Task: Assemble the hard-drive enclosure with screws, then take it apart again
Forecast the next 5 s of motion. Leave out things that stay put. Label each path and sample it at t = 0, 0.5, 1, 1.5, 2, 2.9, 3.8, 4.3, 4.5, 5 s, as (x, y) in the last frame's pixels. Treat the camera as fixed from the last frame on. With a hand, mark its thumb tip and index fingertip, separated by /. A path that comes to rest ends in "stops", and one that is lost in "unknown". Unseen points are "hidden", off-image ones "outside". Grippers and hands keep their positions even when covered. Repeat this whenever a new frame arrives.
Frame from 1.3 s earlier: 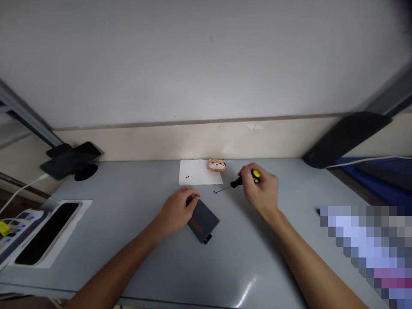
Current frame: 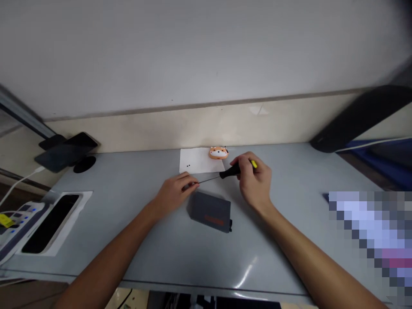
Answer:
black and yellow screwdriver: (232, 171) (240, 167) (244, 165) (252, 163) (259, 180) (237, 188) (224, 195) (237, 184) (245, 182) (237, 185)
gray enclosure cover with red lettering: (211, 211) (211, 211) (211, 211) (211, 211) (207, 200) (210, 198) (217, 198) (231, 198) (238, 196) (235, 197)
green circuit board: hidden hidden hidden hidden hidden hidden (200, 198) (206, 197) (206, 196) (209, 199)
left hand: (197, 185)/(200, 186) (188, 159)/(189, 160) (189, 163)/(190, 162) (204, 203)/(208, 183) (202, 216)/(210, 191) (207, 219)/(210, 186) (203, 218)/(206, 188) (196, 207)/(204, 188) (192, 201)/(202, 186) (208, 209)/(212, 188)
right hand: (241, 157)/(233, 167) (248, 152)/(242, 161) (254, 150)/(246, 160) (262, 148)/(253, 159) (259, 161)/(259, 177) (244, 171)/(241, 186) (219, 185)/(226, 197) (238, 168)/(241, 184) (243, 166)/(245, 181) (237, 170)/(239, 185)

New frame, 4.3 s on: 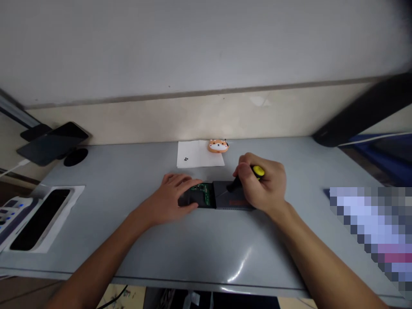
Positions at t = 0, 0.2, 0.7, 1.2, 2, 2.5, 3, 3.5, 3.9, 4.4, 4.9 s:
black and yellow screwdriver: (239, 181) (247, 179) (239, 182) (228, 179) (232, 188) (225, 182) (223, 175) (228, 173) (243, 166) (236, 173) (235, 179)
gray enclosure cover with red lettering: (232, 196) (240, 194) (236, 195) (244, 202) stops
black enclosure base tray: (196, 195) (198, 193) (202, 196) (194, 186) (207, 219) (209, 221) (210, 221) (210, 221) (202, 211) (197, 198) (198, 199)
green circuit board: (204, 193) (204, 192) (208, 195) (199, 183) (211, 219) (213, 221) (213, 221) (213, 221) (206, 211) (201, 198) (203, 199)
tiny black screw: hidden hidden hidden hidden hidden hidden hidden hidden hidden (229, 208) (242, 217)
left hand: (194, 203)/(203, 183) (190, 197)/(201, 182) (207, 205)/(211, 183) (188, 185)/(188, 172) (202, 204)/(211, 190) (203, 204)/(211, 200) (203, 204)/(210, 200) (202, 204)/(209, 200) (193, 194)/(203, 193) (183, 190)/(199, 185) (201, 201)/(210, 198)
right hand: (241, 164)/(243, 181) (247, 161)/(248, 177) (240, 166)/(241, 182) (232, 168)/(230, 178) (234, 171)/(236, 188) (220, 170)/(223, 170) (240, 153)/(224, 159) (248, 144)/(235, 161) (251, 140)/(245, 159) (238, 146)/(235, 164) (229, 152)/(229, 173)

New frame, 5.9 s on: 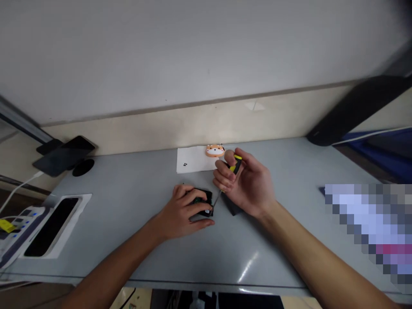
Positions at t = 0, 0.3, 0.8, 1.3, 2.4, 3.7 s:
black and yellow screwdriver: (227, 177) (234, 171) (257, 158) hidden (235, 173) (235, 171)
gray enclosure cover with red lettering: (234, 204) (234, 204) (234, 204) (234, 204) (229, 185) (226, 182)
black enclosure base tray: (200, 203) (201, 200) (194, 200) (194, 200) (197, 189) (194, 189)
green circuit board: (204, 203) (205, 199) (199, 200) (199, 200) (201, 189) (219, 223)
tiny black screw: (211, 209) hidden hidden hidden (206, 163) (206, 163)
left hand: (212, 220)/(211, 211) (208, 212)/(207, 210) (209, 162)/(207, 162) (209, 164)/(210, 163) (205, 200)/(206, 179) (185, 177)/(183, 189)
right hand: (235, 150)/(237, 168) (246, 145)/(246, 158) (278, 136)/(278, 144) (254, 151)/(248, 159) (226, 175)/(225, 178) (225, 173)/(224, 175)

